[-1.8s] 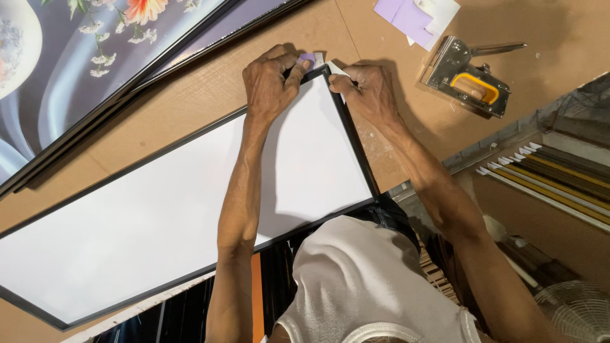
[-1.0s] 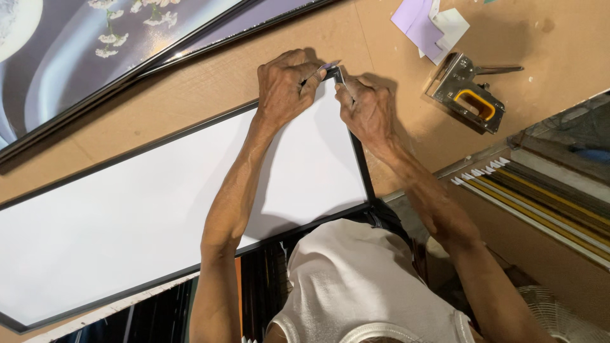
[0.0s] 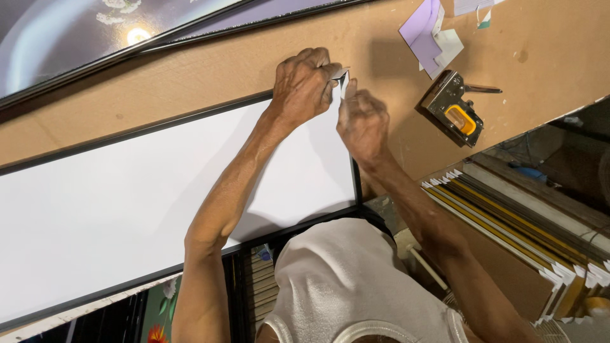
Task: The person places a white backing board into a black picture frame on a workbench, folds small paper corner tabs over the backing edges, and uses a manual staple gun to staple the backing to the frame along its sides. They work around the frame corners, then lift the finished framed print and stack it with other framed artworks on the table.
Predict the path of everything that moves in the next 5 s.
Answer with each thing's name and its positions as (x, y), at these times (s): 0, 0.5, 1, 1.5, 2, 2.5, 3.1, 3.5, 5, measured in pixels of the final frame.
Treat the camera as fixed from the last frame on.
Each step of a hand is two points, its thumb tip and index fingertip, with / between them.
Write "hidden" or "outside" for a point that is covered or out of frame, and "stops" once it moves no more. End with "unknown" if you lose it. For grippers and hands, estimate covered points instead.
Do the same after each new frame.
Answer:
black picture frame with white backing: (167, 200) (167, 200) (167, 200) (167, 200) (167, 200) (167, 200) (167, 200) (167, 200) (148, 211)
metal staple gun with yellow grip: (454, 109) (454, 109) (454, 109) (451, 97) (448, 107) (398, 62) (388, 59) (443, 73) (471, 105)
purple and white paper corner tab: (343, 78) (345, 80) (339, 64) (335, 62) (341, 67) (353, 76) (351, 76) (343, 67) hidden
purple and white paper corner tab: (429, 36) (429, 36) (429, 36) (429, 36) (429, 36) (429, 36) (429, 36) (429, 36) (461, 41)
left hand: (328, 81)/(336, 67) (335, 103)/(337, 71) (353, 95)/(340, 79) (341, 76)/(333, 64) (344, 85)/(334, 71) (360, 88)/(346, 89) (360, 86)/(349, 83) (356, 90)/(339, 77) (319, 174)/(312, 168)
right hand: (346, 97)/(350, 79) (354, 95)/(358, 94) (348, 73)/(349, 68) (452, 104)/(464, 69) (455, 127)/(454, 109) (444, 64)/(423, 45) (414, 60)/(411, 40) (453, 98)/(456, 69) (459, 21)/(462, 14)

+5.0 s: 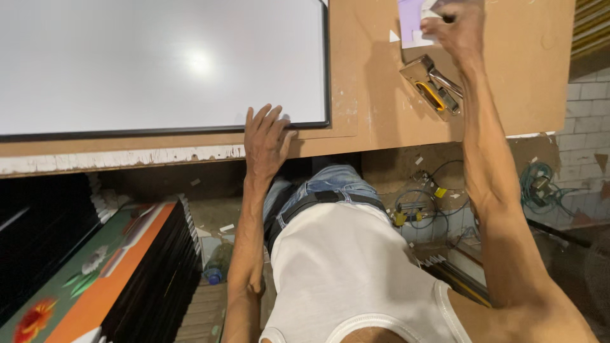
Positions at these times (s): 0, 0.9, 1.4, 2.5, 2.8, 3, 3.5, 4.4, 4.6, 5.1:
black picture frame with white backing: (129, 57) (255, 108) stops
purple and white paper corner tab: (417, 21) (352, 144) (326, 130) (324, 128) stops
left hand: (292, 133)/(286, 120) (348, 173)/(349, 164) (310, 151)/(308, 140) (302, 144)/(302, 136) (302, 146)/(301, 138) (303, 147)/(302, 137) (304, 146)/(301, 135) (320, 134)/(316, 129) (320, 126)/(318, 127) (316, 131)/(316, 123)
right hand: (420, 20)/(422, 17) (359, 132)/(354, 130) (342, 121)/(341, 121) (334, 114)/(334, 112) (333, 110)/(333, 109) (333, 111)/(333, 110) (334, 113)/(333, 109) (326, 118)/(333, 113) (327, 121)/(334, 114) (328, 134)/(332, 128)

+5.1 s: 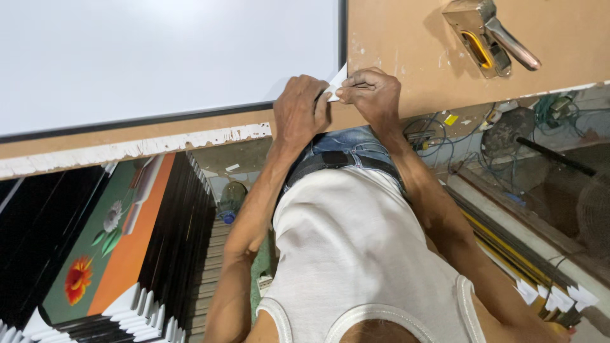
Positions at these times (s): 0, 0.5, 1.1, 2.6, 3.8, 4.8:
black picture frame with white backing: (157, 52) (157, 52) (157, 52) (157, 52) (147, 63) (96, 50)
metal staple gun with yellow grip: (482, 38) (482, 38) (416, 100) (375, 122) (483, 38) (483, 38)
purple and white paper corner tab: (336, 86) (329, 100) (336, 106) (356, 111) (324, 85) (350, 101)
left hand: (327, 94)/(327, 84) (328, 110)/(337, 100) (334, 114)/(341, 103) (349, 114)/(357, 97) (319, 101)/(310, 93) (27, 112)/(28, 70)
right hand: (341, 93)/(345, 85) (385, 88)/(389, 75) (432, 130)/(431, 107) (378, 134)/(387, 131) (340, 61)/(333, 41) (377, 83)/(390, 41)

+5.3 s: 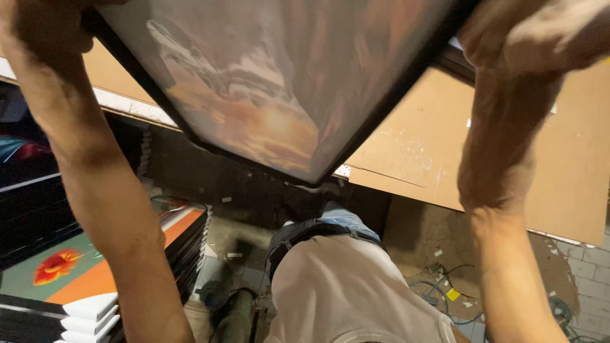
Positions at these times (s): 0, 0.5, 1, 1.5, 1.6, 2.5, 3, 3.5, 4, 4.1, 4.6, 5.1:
black picture frame with white backing: (325, 88) (379, 73) (305, 98) (339, 82) stops
purple and white paper corner tab: hidden hidden hidden hidden (518, 114) (498, 115) (453, 100) (431, 110) (428, 115) (429, 115) (432, 117) (437, 116)

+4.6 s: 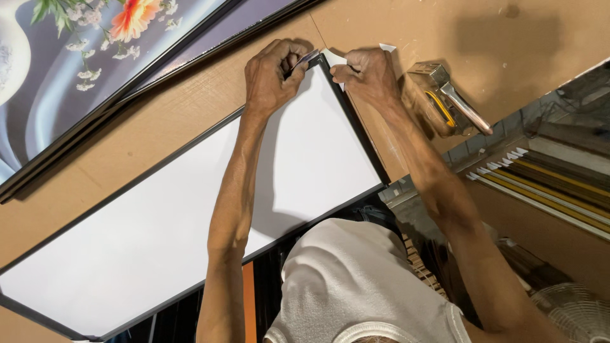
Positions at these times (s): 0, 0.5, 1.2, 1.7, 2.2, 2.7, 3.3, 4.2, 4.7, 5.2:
black picture frame with white backing: (200, 202) (200, 202) (200, 202) (200, 202) (200, 202) (200, 202) (200, 202) (190, 233) (205, 218) (179, 196)
metal staple gun with yellow grip: (444, 99) (444, 99) (444, 99) (444, 99) (441, 78) (371, 44) (361, 38) (471, 62) stops
purple and white paper corner tab: (324, 58) (328, 60) (326, 60) (322, 68) (325, 67) (329, 69) (328, 66) (301, 71) (293, 57) (274, 36)
left hand: (304, 61)/(300, 58) (314, 61)/(313, 56) (336, 85)/(320, 56) (340, 77)/(315, 63) (338, 74)/(321, 64) (343, 77)/(329, 67) (342, 74)/(326, 64) (273, 218)/(268, 227) (253, 208)/(264, 204) (240, 205)/(254, 209)
right hand: (335, 70)/(338, 70) (340, 74)/(355, 87) (344, 65)/(344, 65) (349, 70)/(335, 38) (447, 98)/(444, 80) (411, 40)/(404, 17) (391, 22)/(385, 6) (385, 51)/(372, 8) (303, 52)/(292, 13) outside

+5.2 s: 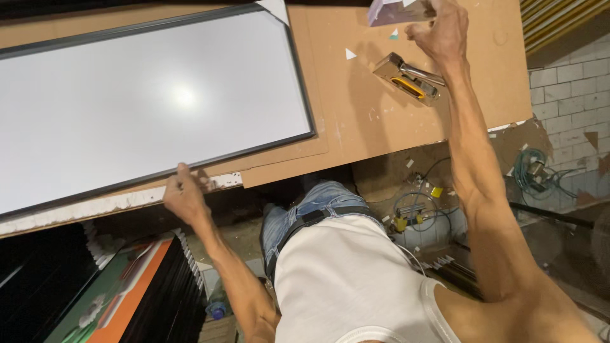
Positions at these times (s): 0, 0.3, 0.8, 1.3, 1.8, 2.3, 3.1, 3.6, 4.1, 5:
black picture frame with white backing: (133, 110) (140, 97) (233, 137) stops
purple and white paper corner tab: hidden (387, 12) (413, 19) (358, 110) (345, 156) (314, 144) stops
left hand: (184, 165)/(195, 177) (208, 169)/(213, 178) (242, 146)/(240, 157) (334, 134)/(329, 113) (342, 195)/(333, 168) (310, 172)/(306, 161) (304, 166)/(302, 158) (306, 165)/(304, 160) (310, 162)/(306, 157) (306, 145)/(305, 146)
right hand: (402, 30)/(418, 6) (372, 25)/outside (392, 34)/outside (376, 107)/(365, 83) (361, 149)/(359, 147) (325, 134)/(327, 133) (317, 130)/(318, 127) (318, 131)/(316, 126) (326, 137)/(313, 124) (315, 141)/(316, 135)

